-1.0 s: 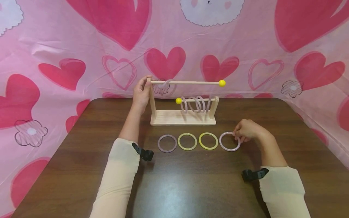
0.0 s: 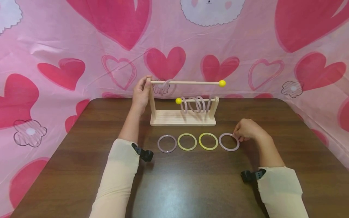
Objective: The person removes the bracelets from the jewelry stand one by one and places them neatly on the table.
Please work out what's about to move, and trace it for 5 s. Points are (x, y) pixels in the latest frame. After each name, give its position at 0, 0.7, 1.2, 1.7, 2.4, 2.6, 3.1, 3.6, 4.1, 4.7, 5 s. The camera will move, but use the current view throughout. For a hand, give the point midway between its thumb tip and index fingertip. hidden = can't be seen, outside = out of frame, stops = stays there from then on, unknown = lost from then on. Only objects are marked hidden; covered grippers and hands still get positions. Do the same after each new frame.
translucent pink bangle: (164, 87) (164, 87) (164, 87) (164, 87) (164, 87) (164, 87) (164, 87) (163, 87) (163, 86) (168, 85) (173, 85)
right hand: (236, 136) (235, 134) (221, 123) (201, 109) (176, 93) (170, 91) (159, 89) (159, 89) (161, 90) (165, 89) (170, 89)

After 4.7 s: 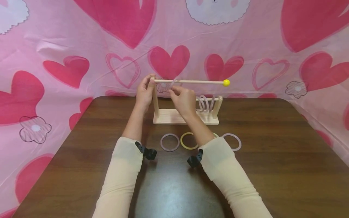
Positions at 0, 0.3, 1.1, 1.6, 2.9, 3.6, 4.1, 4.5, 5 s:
translucent pink bangle: (172, 84) (177, 85) (184, 85) (187, 84) (199, 83) (204, 83) (208, 83) (212, 83) (215, 84)
right hand: (169, 88) (174, 88) (182, 87) (183, 88) (197, 85) (200, 87) (204, 88) (209, 88) (215, 88)

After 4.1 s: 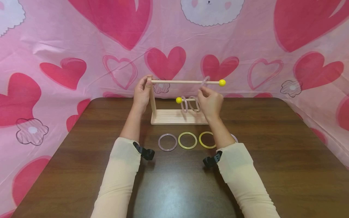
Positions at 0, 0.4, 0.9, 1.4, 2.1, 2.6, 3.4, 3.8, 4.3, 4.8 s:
translucent pink bangle: (204, 84) (208, 84) (211, 84) (217, 82) (224, 82) (230, 82) (236, 87) (234, 94) (234, 105) (236, 111)
right hand: (200, 88) (205, 88) (211, 88) (218, 86) (225, 86) (233, 86) (243, 90) (241, 96) (241, 106) (244, 112)

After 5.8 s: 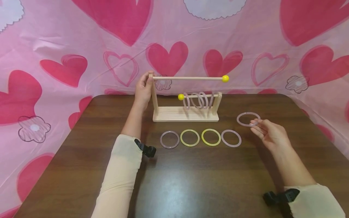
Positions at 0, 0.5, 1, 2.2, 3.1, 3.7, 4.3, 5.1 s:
translucent pink bangle: (249, 119) (254, 125) (256, 132) (254, 137) stops
right hand: (260, 122) (266, 127) (268, 133) (267, 140) (265, 144) (266, 144) (262, 139) (249, 134)

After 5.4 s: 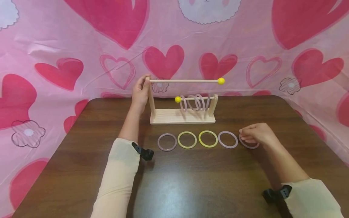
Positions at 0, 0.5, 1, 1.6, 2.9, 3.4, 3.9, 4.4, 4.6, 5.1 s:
right hand: (243, 132) (234, 126) (224, 122) (208, 116) (189, 108) (184, 107) stops

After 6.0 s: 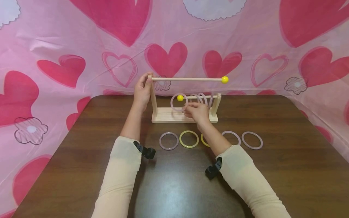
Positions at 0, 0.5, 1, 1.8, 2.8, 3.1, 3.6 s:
pale pink bangle: (179, 102) (179, 103) (180, 105) (182, 108) (181, 115) (177, 121) (173, 131)
right hand: (185, 106) (186, 106) (186, 108) (189, 111) (188, 118) (186, 119) (182, 131)

